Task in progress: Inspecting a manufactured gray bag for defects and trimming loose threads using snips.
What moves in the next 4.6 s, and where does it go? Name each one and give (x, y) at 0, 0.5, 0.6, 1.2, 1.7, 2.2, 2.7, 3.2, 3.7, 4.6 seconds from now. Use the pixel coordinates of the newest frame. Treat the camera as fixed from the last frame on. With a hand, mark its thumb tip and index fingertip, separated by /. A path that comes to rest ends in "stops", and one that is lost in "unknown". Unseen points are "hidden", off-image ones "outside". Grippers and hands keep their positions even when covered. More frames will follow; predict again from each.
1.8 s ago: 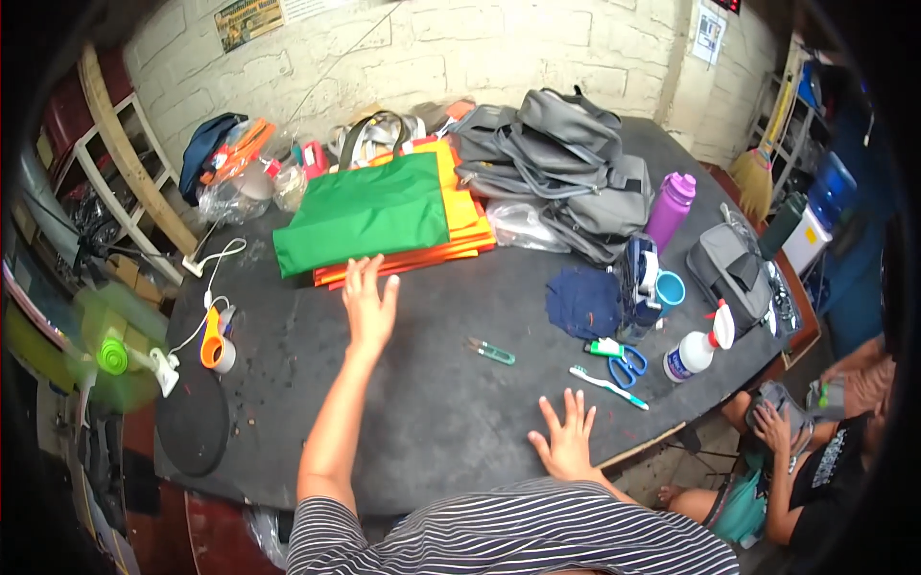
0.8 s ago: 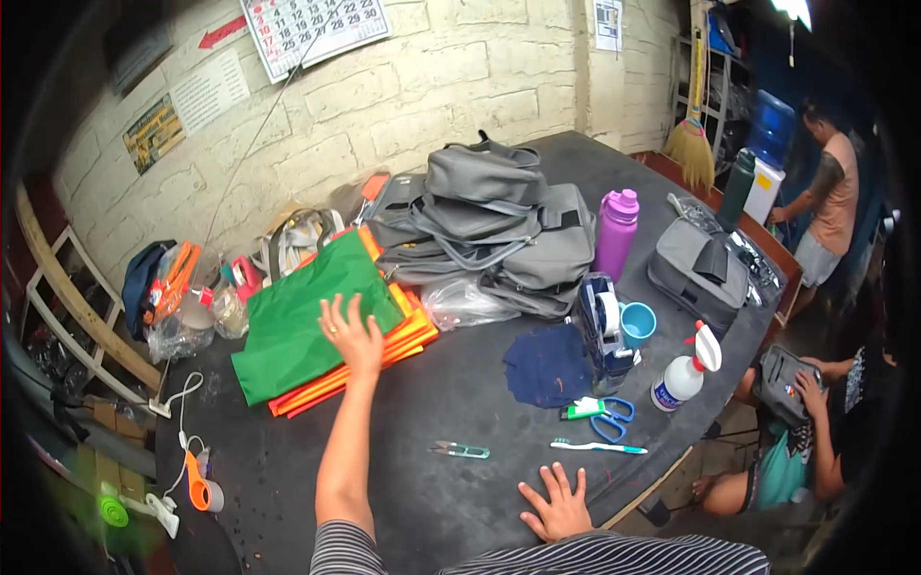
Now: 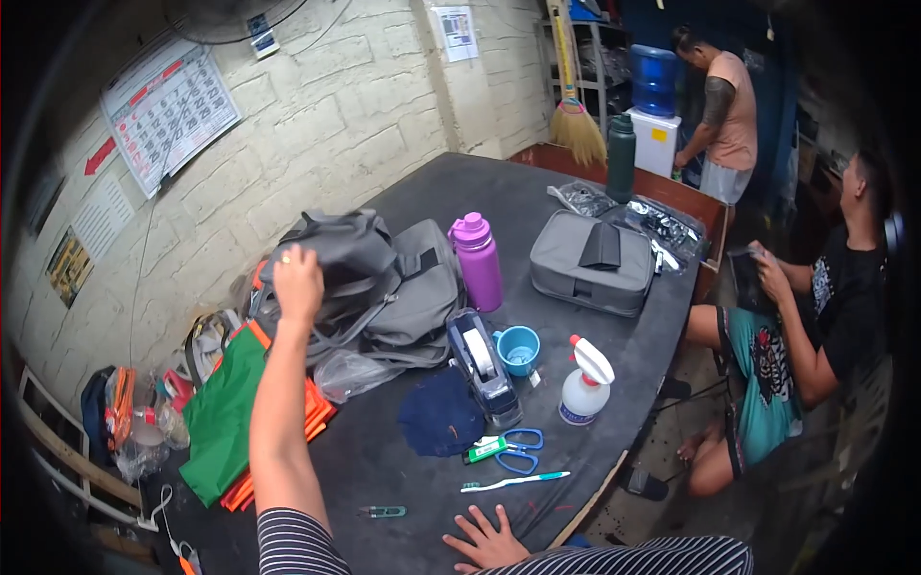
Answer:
gray zippered bag with clear front and flag patch: (340, 253) (273, 485) (302, 524) (300, 509) (350, 528) (505, 356) (517, 381) (505, 350) (447, 413) (303, 547)
green-handled thread snips: (383, 512) (383, 512) (383, 512) (383, 512) (408, 483) (433, 452) stops
left hand: (312, 267)/(308, 257) (201, 540)/(213, 544) (241, 567)/(249, 568) outside/(231, 570) (253, 554)/(256, 538) (404, 506)/(374, 482) (290, 496)/(269, 489) outside outside outside
right hand: (458, 569)/(447, 535) (473, 552)/(460, 534) (450, 534)/(431, 512) (401, 537)/(389, 519) (408, 487)/(393, 439) (641, 368)/(625, 343) (640, 366)/(627, 337) (612, 327)/(599, 311) (568, 398)/(553, 358) (326, 491)/(312, 454)

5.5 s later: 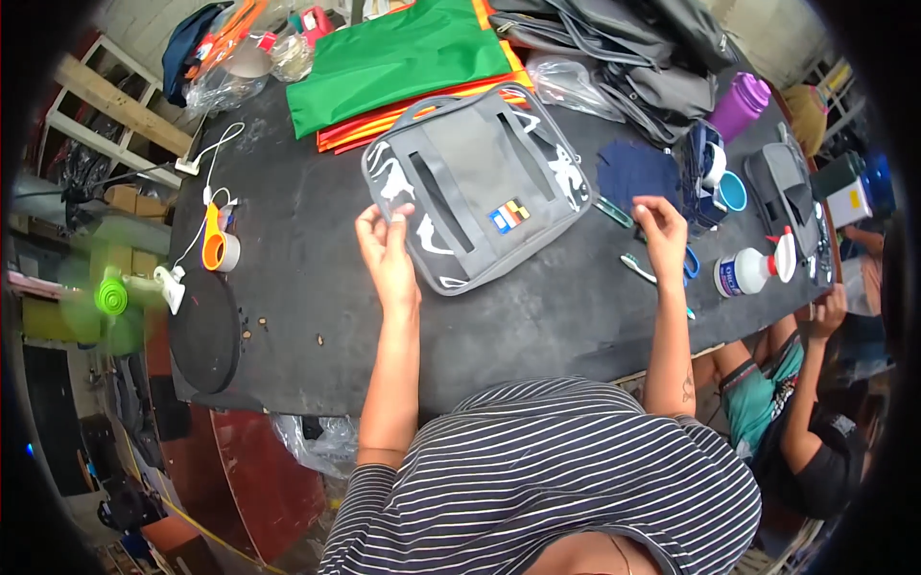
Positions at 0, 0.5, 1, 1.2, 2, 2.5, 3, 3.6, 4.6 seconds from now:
gray zippered bag with clear front and flag patch: (475, 190) (397, 167) (396, 171) (399, 167) (402, 166) (396, 177) (420, 181) (509, 214) (509, 213)
green lighter: hidden (657, 239) (605, 205) (513, 215) (486, 214) (542, 194) (524, 191) (632, 188) (659, 227)
left hand: (397, 217)/(385, 205) (393, 201)/(366, 189) (402, 210)/(359, 178) (411, 207)/(369, 171) (419, 209)/(382, 170) (353, 232)/(317, 181) (384, 252)/(354, 183) (549, 390)/(593, 295) (315, 183)/(367, 132)
right hand: (638, 209)/(634, 203) (671, 255)/(675, 242) (605, 220)/(611, 210) (519, 226)/(508, 207) (472, 222)/(490, 206) (525, 196)/(541, 195) (510, 193)/(527, 184) (675, 176)/(627, 169) (641, 248)/(652, 203)

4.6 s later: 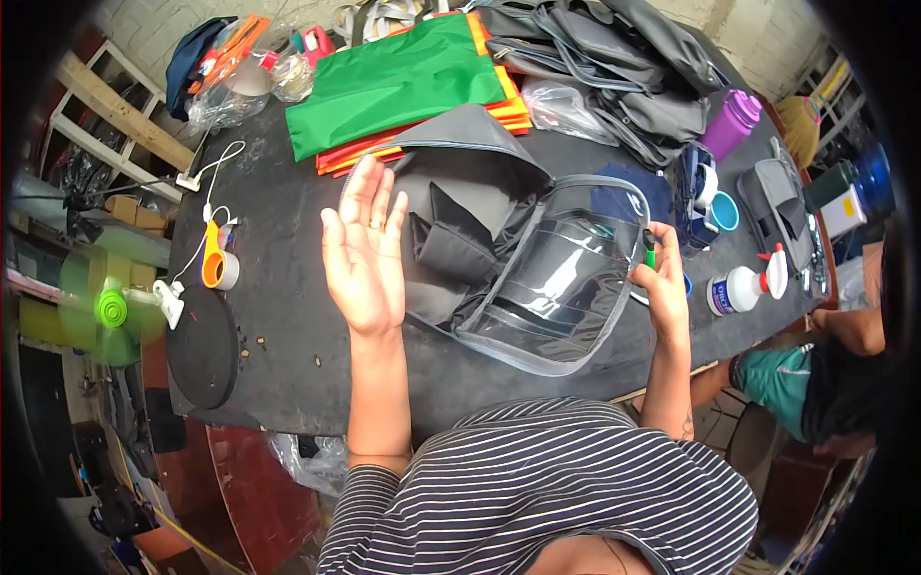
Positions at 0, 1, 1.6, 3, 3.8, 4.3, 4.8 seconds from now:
gray zippered bag with clear front and flag patch: (504, 241) (358, 270) (468, 277) (436, 303) (417, 262) (428, 245) (424, 251)
green lighter: (651, 252) (586, 246) hidden (599, 243) stops
left hand: (316, 211)/(366, 161) (315, 230)/(357, 161) (498, 249)/(528, 223) (418, 231)/(471, 207) (434, 222)/(417, 182) (468, 204)/(444, 158) (474, 216)/(476, 201)
right hand: (633, 272)/(643, 227) (576, 255)/(589, 237) (527, 134)/(515, 160) (527, 248)/(496, 209) (609, 300)/(618, 277) (643, 269)/(642, 263) (628, 235)/(628, 232)

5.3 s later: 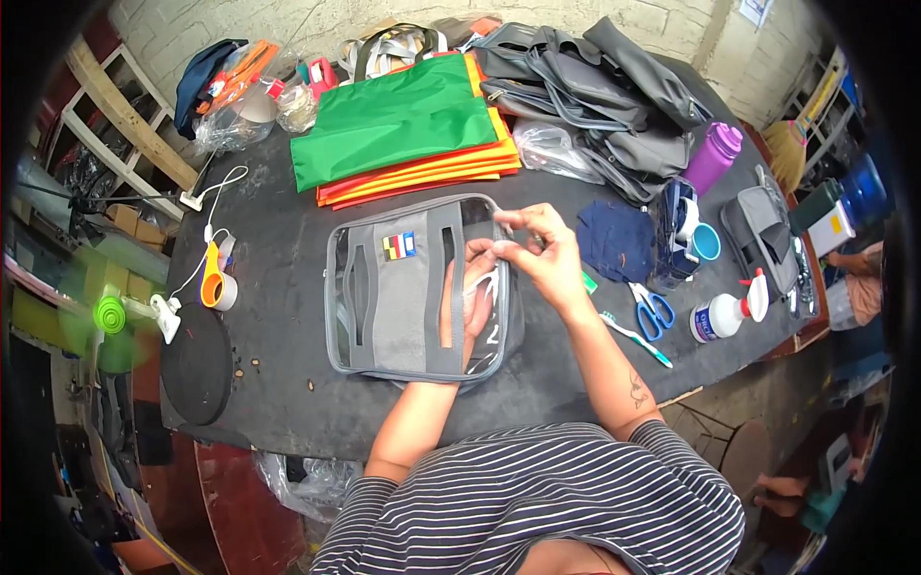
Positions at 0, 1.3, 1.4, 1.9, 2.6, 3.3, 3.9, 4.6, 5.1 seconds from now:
gray zippered bag with clear front and flag patch: (423, 287) (429, 289) (428, 284) (450, 271) (478, 258) (486, 259) (470, 243) (455, 286) (454, 312)
green-handled thread snips: (535, 244) (573, 241) (574, 240) (572, 235) (589, 288) (591, 305) (561, 293) (526, 121) (532, 162)
left hand: (488, 255)/(491, 244) (499, 263)/(503, 245) (490, 263)/(497, 238) (469, 280)/(496, 255) (415, 303)/(415, 306) (395, 315)/(406, 300) (452, 303)/(461, 278) (412, 200)/(426, 195) (450, 218)/(465, 211)
right hand: (499, 250)/(502, 217) (549, 241)/(547, 261) (565, 234)/(553, 277) (547, 238)/(537, 241) (566, 308)/(569, 263) (567, 318)/(567, 295) (543, 309)/(524, 297) (499, 150)/(483, 136) (461, 167)/(460, 160)

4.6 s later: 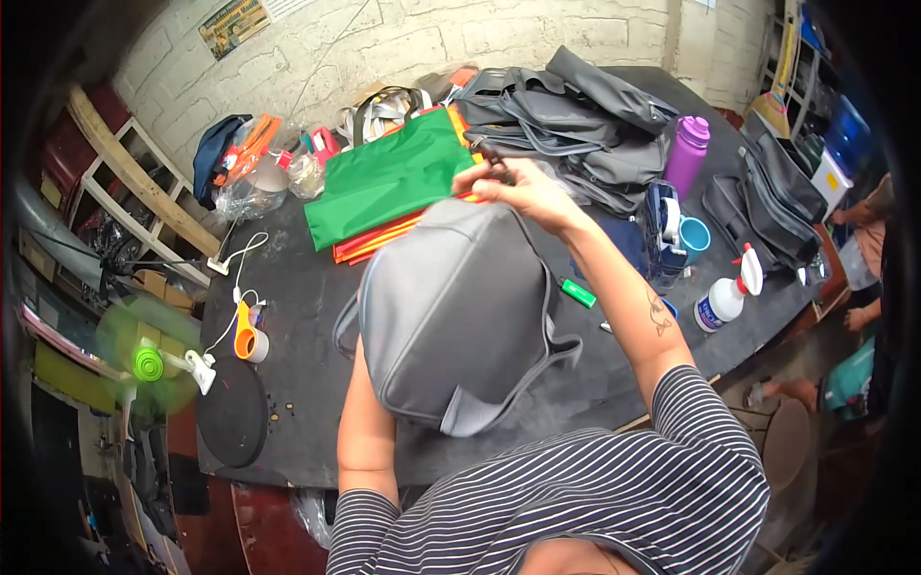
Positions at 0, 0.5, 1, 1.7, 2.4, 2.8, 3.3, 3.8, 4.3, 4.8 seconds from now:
gray zippered bag with clear front and flag patch: (458, 313) (459, 335) (446, 321) (456, 301) (490, 303) (449, 302) (460, 316) stops
green-handled thread snips: (492, 161) (500, 196) (509, 236) (540, 235) (584, 199) (543, 219) (548, 216) (522, 235) (511, 235) (509, 233)
left hand: (410, 244)/(423, 239) (443, 255)/(457, 247) (453, 258)/(467, 248) (432, 247)/(462, 245) (483, 251)/(471, 218) (410, 232)/(458, 237) (495, 244)/(488, 235) (469, 219)/(461, 219) stops
right hand: (472, 190)/(460, 181) (445, 210)/(445, 204) (475, 250)/(468, 242) (493, 245)/(493, 228) (574, 187)/(559, 208) (507, 231)/(499, 209) (511, 227)/(508, 203) (530, 246)/(529, 223) (525, 245)/(520, 219) (521, 243)/(519, 218)

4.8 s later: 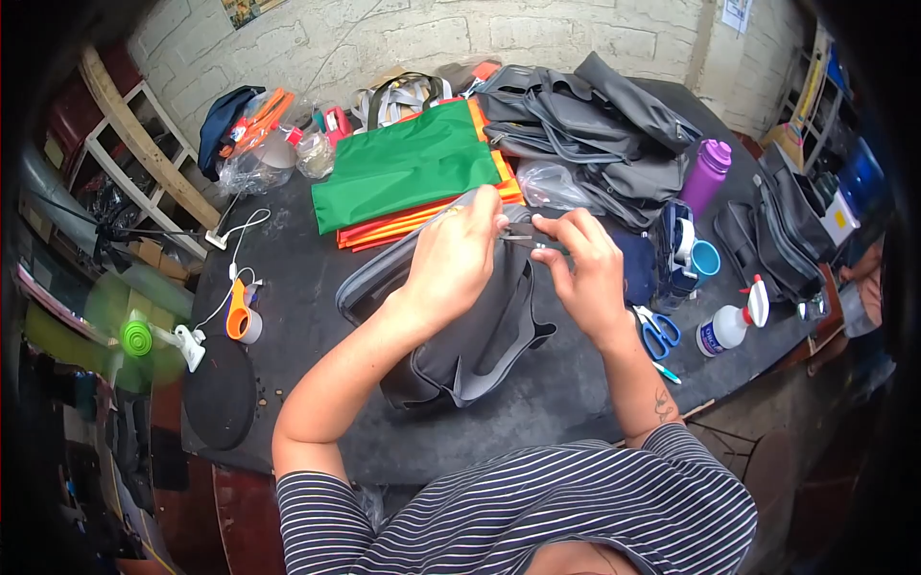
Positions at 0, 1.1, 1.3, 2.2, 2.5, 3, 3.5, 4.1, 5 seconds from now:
gray zippered bag with clear front and flag patch: (466, 322) (462, 318) (462, 317) (459, 312) (458, 312) (458, 300) (416, 313) stops
green-handled thread snips: (530, 240) (521, 244) (522, 243) (528, 239) (524, 239) (564, 211) (464, 198) hidden hidden
left hand: (495, 224)/(487, 216) (493, 221)/(486, 222) (494, 223)/(489, 221) (492, 216)/(485, 218) (492, 217)/(485, 219) (367, 276)/(394, 284) (404, 296)/(399, 247) (420, 321)/(384, 244) (418, 327)/(392, 246)
right hand: (541, 252)/(543, 226) (530, 254)/(536, 235) (528, 254)/(534, 238) (538, 249)/(539, 231) (529, 250)/(537, 235) (554, 220)/(561, 200) (479, 196)/(466, 193) (462, 207)/(469, 195) (462, 234)/(476, 229)

